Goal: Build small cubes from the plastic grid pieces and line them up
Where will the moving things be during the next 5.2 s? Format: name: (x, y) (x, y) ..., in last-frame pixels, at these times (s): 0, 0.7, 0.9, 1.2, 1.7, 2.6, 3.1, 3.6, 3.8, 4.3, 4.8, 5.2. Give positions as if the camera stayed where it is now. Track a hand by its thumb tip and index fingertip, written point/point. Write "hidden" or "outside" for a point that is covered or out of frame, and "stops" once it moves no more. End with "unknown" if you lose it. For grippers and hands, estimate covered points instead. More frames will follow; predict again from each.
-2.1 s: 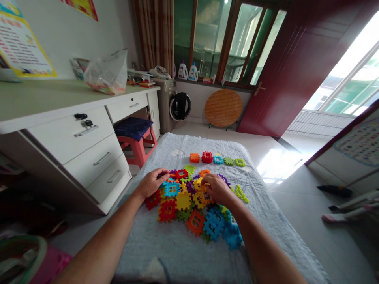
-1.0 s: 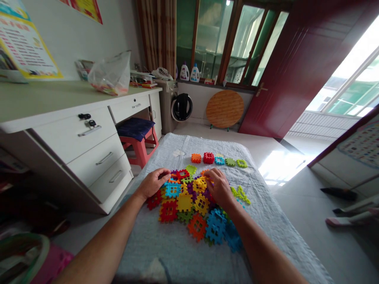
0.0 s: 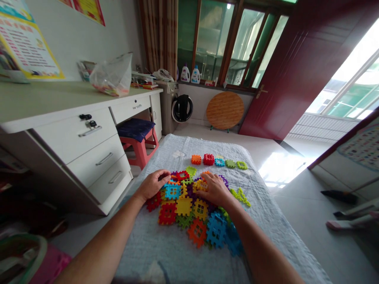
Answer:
yellow grid piece: (200, 186) (200, 186) (199, 187) (199, 187) (195, 185) (199, 182) (200, 182) (189, 167) (180, 157) (184, 158) stops
left hand: (171, 177)/(172, 175) (171, 177)/(172, 175) (171, 177)/(172, 176) (170, 176)/(171, 175) (190, 183)/(189, 172) (196, 187)/(198, 173) (198, 186)/(199, 176) (184, 174)/(189, 163) (176, 164)/(180, 157) (179, 163)/(184, 158) stops
right hand: (197, 192)/(200, 178) (198, 191)/(199, 177) (197, 193)/(199, 179) (199, 193)/(196, 175) (193, 193)/(191, 170) (197, 190)/(193, 175) (200, 190)/(197, 167) (215, 181)/(217, 158) (238, 176)/(238, 164) (242, 181)/(242, 176) stops

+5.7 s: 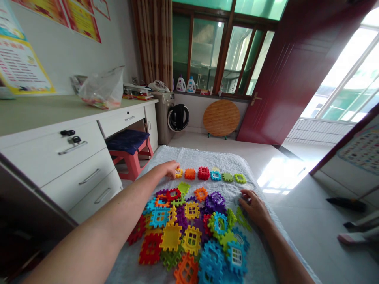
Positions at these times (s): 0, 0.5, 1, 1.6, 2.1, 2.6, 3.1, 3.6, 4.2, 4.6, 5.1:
green ring grid piece: (213, 226) (213, 226) (213, 226) (213, 226) (213, 226) (213, 226) (213, 226) (213, 226) (220, 222) (220, 219) (228, 208)
blue ring grid piece: (220, 223) (220, 223) (220, 223) (220, 223) (220, 223) (225, 218) (226, 217) (231, 213) hidden hidden hidden
left hand: (172, 178)/(178, 173) (172, 178)/(179, 172) (171, 178)/(180, 168) (164, 198)/(165, 184) (156, 197)/(155, 191) (159, 201)/(159, 195) stops
right hand: (241, 199)/(240, 193) (241, 199)/(240, 193) (242, 199)/(240, 193) (242, 208)/(242, 207) (232, 218)/(229, 212) (223, 225)/(218, 213) (223, 223)/(217, 216) (226, 214)/(227, 215) (215, 231)/(223, 216) (217, 228)/(220, 213) (226, 213)/(225, 196)

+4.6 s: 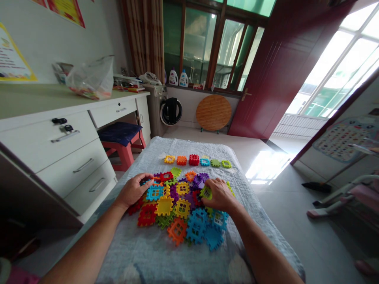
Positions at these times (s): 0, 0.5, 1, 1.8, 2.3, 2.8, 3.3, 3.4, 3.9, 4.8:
green ring grid piece: (206, 192) (213, 184) (213, 185) (213, 184) (228, 162) stops
right hand: (204, 199)/(207, 188) (212, 189)/(211, 176) (212, 190)/(211, 175) (214, 192)/(211, 182) (229, 167)/(228, 159) (229, 169)/(225, 160) (225, 169)/(224, 159) (223, 175)/(221, 165) (204, 193)/(203, 181) (212, 181)/(205, 171)

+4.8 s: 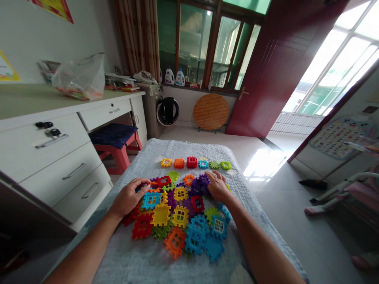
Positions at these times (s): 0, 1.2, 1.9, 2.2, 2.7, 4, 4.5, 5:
purple grid piece: (204, 188) (209, 190) (210, 193) (209, 193) (204, 192) (210, 193) (207, 189) (193, 192)
left hand: (150, 185)/(151, 183) (150, 186)/(151, 184) (150, 187)/(151, 184) (150, 187)/(150, 184) (150, 186)/(151, 184) (150, 185)/(151, 183) (146, 183)/(146, 180) (181, 190)/(181, 180)
right hand: (211, 185)/(204, 174) (209, 193)/(209, 186) (209, 202)/(208, 188) (206, 202)/(206, 186) (201, 190)/(198, 191) (206, 200)/(207, 185) (206, 196)/(202, 180) (190, 202)/(190, 179)

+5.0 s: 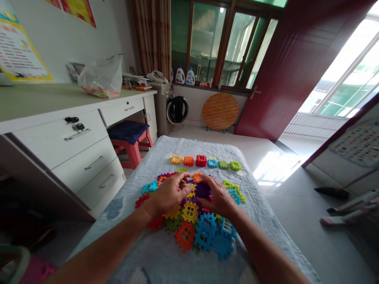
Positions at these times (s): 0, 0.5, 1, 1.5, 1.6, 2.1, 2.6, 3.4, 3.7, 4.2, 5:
purple grid piece: (203, 190) (200, 188) (200, 187) (185, 174) (171, 162) (165, 156) stops
left hand: (192, 186)/(192, 177) (197, 187)/(197, 180) (199, 196)/(202, 178) (184, 181)/(185, 169) (172, 171)/(171, 160) (163, 164)/(166, 156) (161, 164)/(167, 158) (160, 163)/(168, 157) (166, 164)/(173, 152) (167, 166)/(168, 156) (161, 163)/(169, 157)
right hand: (200, 199)/(200, 176) (196, 199)/(199, 179) (198, 199)/(200, 180) (209, 190)/(210, 172) (215, 186)/(215, 171) (219, 184)/(217, 175) (219, 184)/(217, 175) (219, 184)/(217, 177) stops

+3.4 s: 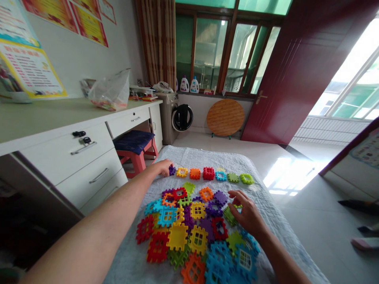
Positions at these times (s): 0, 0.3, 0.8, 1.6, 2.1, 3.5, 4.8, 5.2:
left hand: (165, 176)/(173, 169) (171, 177)/(178, 163) (172, 179)/(174, 168) (166, 177)/(174, 169) (167, 176)/(175, 170) (179, 180)/(183, 171) (185, 193)/(189, 178) (206, 215)/(214, 191)
right hand: (231, 204)/(227, 194) (231, 204)/(227, 194) (231, 204)/(227, 195) (231, 204)/(227, 197) (231, 204)/(227, 198) (230, 205)/(227, 199) (223, 207)/(222, 198) (225, 211)/(219, 191)

